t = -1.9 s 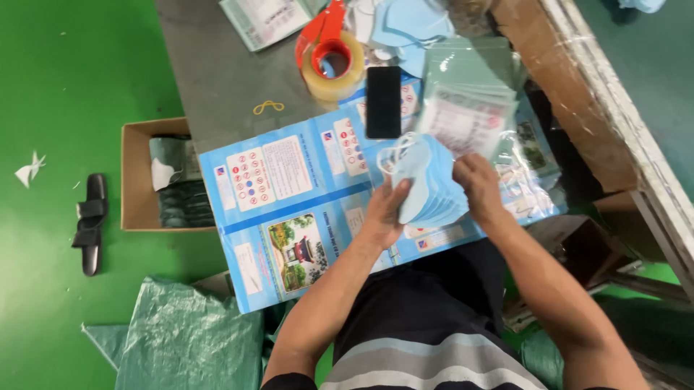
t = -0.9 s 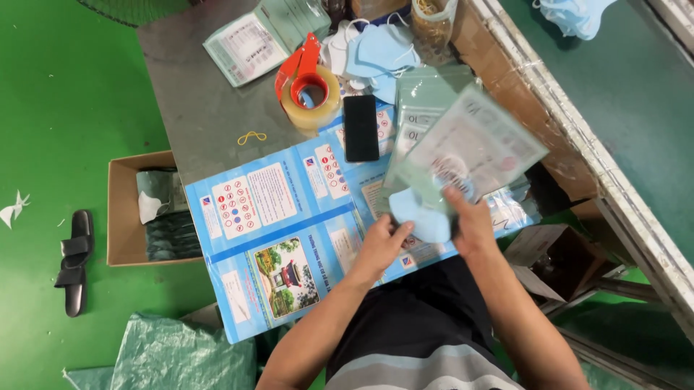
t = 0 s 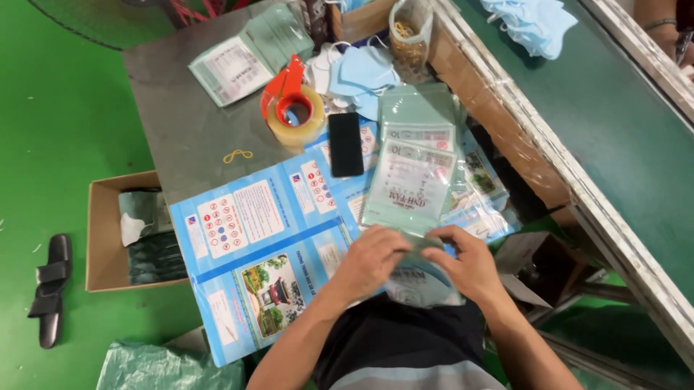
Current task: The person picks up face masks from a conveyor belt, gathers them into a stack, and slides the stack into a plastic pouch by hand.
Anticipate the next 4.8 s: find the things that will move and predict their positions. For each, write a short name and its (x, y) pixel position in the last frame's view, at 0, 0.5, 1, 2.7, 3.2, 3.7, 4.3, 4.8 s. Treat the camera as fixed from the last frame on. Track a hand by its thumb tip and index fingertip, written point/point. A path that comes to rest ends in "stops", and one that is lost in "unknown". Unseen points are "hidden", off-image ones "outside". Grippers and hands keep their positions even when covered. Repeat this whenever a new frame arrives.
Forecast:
stack of blue face masks: (539, 25) (539, 25) (539, 25) (539, 25) (632, 85) outside (607, 200) (411, 216)
green printed plastic pouch: (410, 187) (410, 187) (410, 187) (410, 187) (410, 187) (435, 161) (438, 133) (438, 133)
pile of green plastic pouches: (416, 146) (416, 146) (416, 146) (416, 146) (416, 146) (441, 141) (434, 127) (434, 127)
right hand: (428, 249)/(430, 239) (421, 253)/(420, 247) (424, 257)/(420, 251) (649, 122)/(688, 138) (569, 86)/(615, 87) (657, 156)/(666, 154) (561, 228)/(572, 215) (451, 213)/(440, 196)

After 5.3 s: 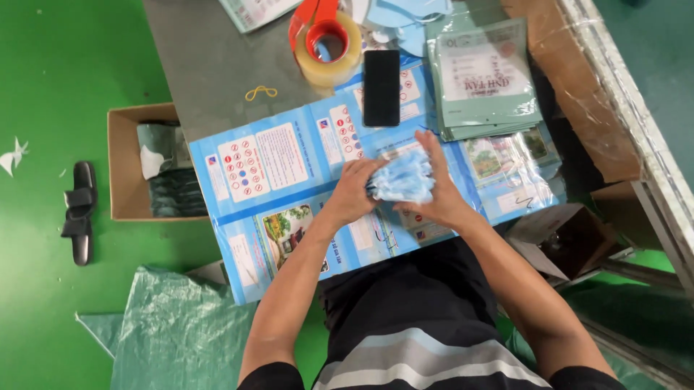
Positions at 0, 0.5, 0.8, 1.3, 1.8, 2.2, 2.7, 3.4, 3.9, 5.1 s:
stack of blue face masks: (401, 177) (412, 162) (385, 153) (417, 148) (378, 150) (347, 131) (345, 134) (426, 152) (423, 179) (440, 188)
green printed plastic pouch: (485, 78) (485, 78) (485, 78) (485, 78) (485, 78) (485, 78) (484, 83) (466, 103) (433, 128) (436, 184)
left hand: (385, 201)/(385, 160) (384, 186)/(375, 154) (371, 158)/(360, 139) (390, 170)/(363, 137) (367, 167)/(362, 151) (322, 146)/(340, 135) (326, 152)/(339, 146) (390, 153)/(400, 139) (407, 170)/(405, 160) (418, 193)/(415, 188)
right hand: (395, 214)/(426, 139) (411, 183)/(431, 144) (394, 207)/(399, 176) (419, 174)/(424, 152) (437, 166)/(451, 129) (490, 127)/(485, 117) (503, 120)/(493, 111) (457, 151)/(458, 140) (436, 173)/(453, 154) (457, 223)/(475, 195)

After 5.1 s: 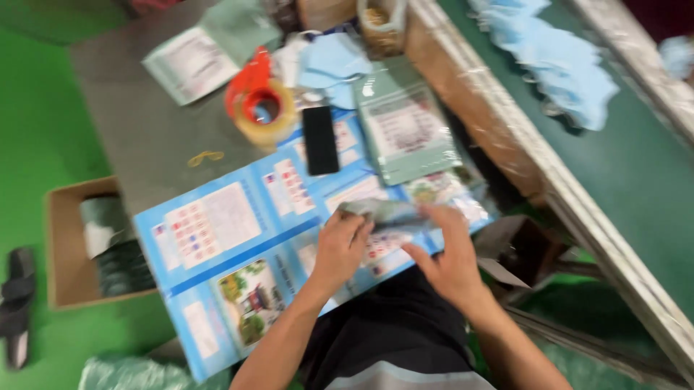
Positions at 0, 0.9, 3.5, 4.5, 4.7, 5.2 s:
stack of blue face masks: (388, 217) (442, 245) hidden hidden hidden hidden
green printed plastic pouch: (386, 213) (449, 242) hidden hidden hidden hidden
stack of blue face masks: hidden (537, 3) (549, 74) (380, 201) (375, 198) (358, 196)
left hand: (369, 225)/(366, 221) (424, 240)/(426, 232) (501, 350)/(527, 333) (373, 230)/(386, 190) (359, 211)/(359, 181) (348, 221)/(334, 190)
right hand: (405, 247)/(415, 218) (446, 245)/(449, 233) (566, 72)/(574, 68) (389, 181)/(375, 187) (424, 163)/(407, 171) (363, 241)/(382, 176)

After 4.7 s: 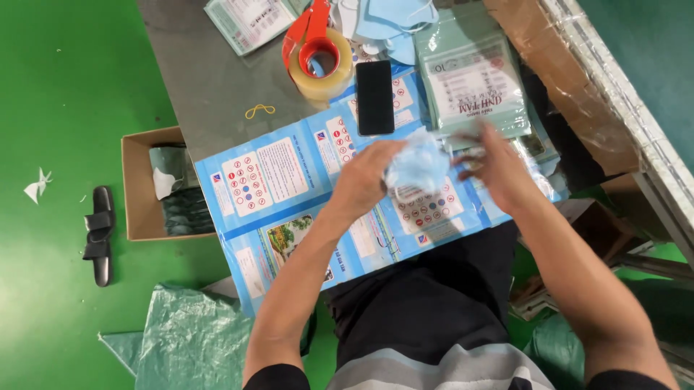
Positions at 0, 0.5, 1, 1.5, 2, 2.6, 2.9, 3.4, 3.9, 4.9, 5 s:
stack of blue face masks: (418, 166) (400, 161) (394, 188) (419, 160) (388, 163) (387, 180) (364, 151) (424, 169) (432, 192) (463, 160) (462, 163)
green printed plastic pouch: (475, 89) (475, 89) (475, 89) (475, 89) (475, 89) (475, 89) (475, 89) (466, 109) (444, 131) (464, 151) (462, 152)
left hand: (399, 177)/(403, 145) (386, 187)/(376, 153) (382, 206)/(373, 164) (398, 186)/(376, 154) (369, 159)/(358, 154) (385, 195)/(380, 167) (351, 158)/(356, 147) (403, 167)/(411, 156) (424, 179)/(422, 172) (402, 183)/(412, 182) (406, 187)/(407, 184)
right hand: (478, 133)/(457, 141) (399, 209)/(428, 143) (389, 208)/(422, 143) (411, 178)/(416, 161) (393, 226)/(381, 189) (391, 212)/(407, 156) (482, 151)/(478, 137) (453, 156)/(459, 161) (451, 168)/(459, 169) (431, 192)/(436, 178) (423, 195)/(424, 185)

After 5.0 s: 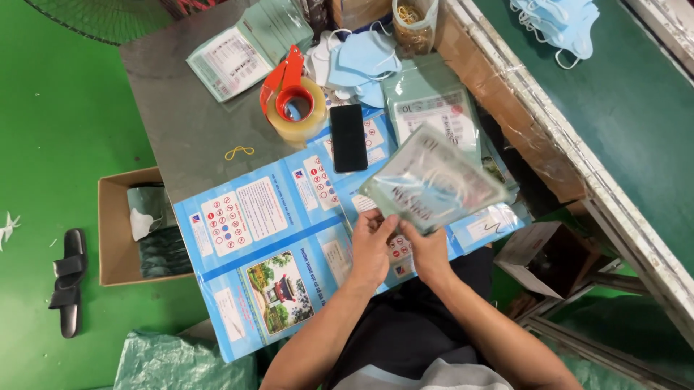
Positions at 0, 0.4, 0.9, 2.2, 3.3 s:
stack of blue face masks: (436, 192) (405, 211) (429, 242) (441, 251) hidden
green printed plastic pouch: (436, 182) (401, 208) (425, 240) (440, 249) hidden
left hand: (386, 217)/(387, 214) (386, 215)/(388, 207) (411, 243)/(410, 212) (421, 244)/(425, 235) (400, 206)/(395, 207)
right hand: (403, 223)/(403, 214) (414, 274)/(419, 251) (439, 243)/(439, 236) (445, 244)/(443, 236) outside

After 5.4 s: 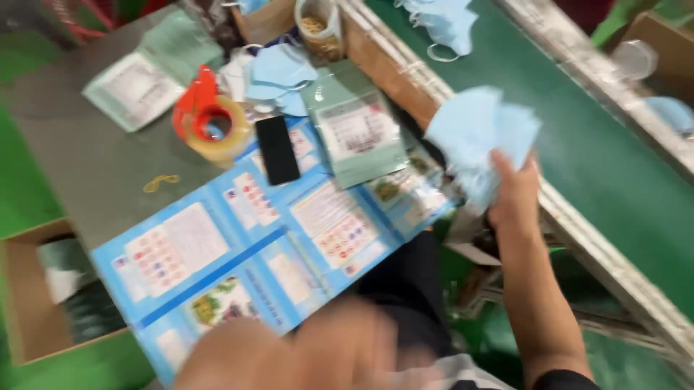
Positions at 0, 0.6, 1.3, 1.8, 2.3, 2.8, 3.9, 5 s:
stack of blue face masks: (483, 139) (332, 221) (316, 227) (318, 231) (293, 229) (323, 217) (309, 225) (345, 247)
green printed plastic pouch: (360, 138) (360, 138) (360, 138) (360, 138) (360, 138) (360, 138) (360, 143) (375, 184)
right hand: (500, 151)/(523, 132) (371, 237)/(392, 165) (331, 259)/(336, 187) (333, 257)/(333, 202) (338, 269)/(329, 236) (348, 224)/(361, 184) (384, 176)/(380, 169) (372, 219)/(373, 203)

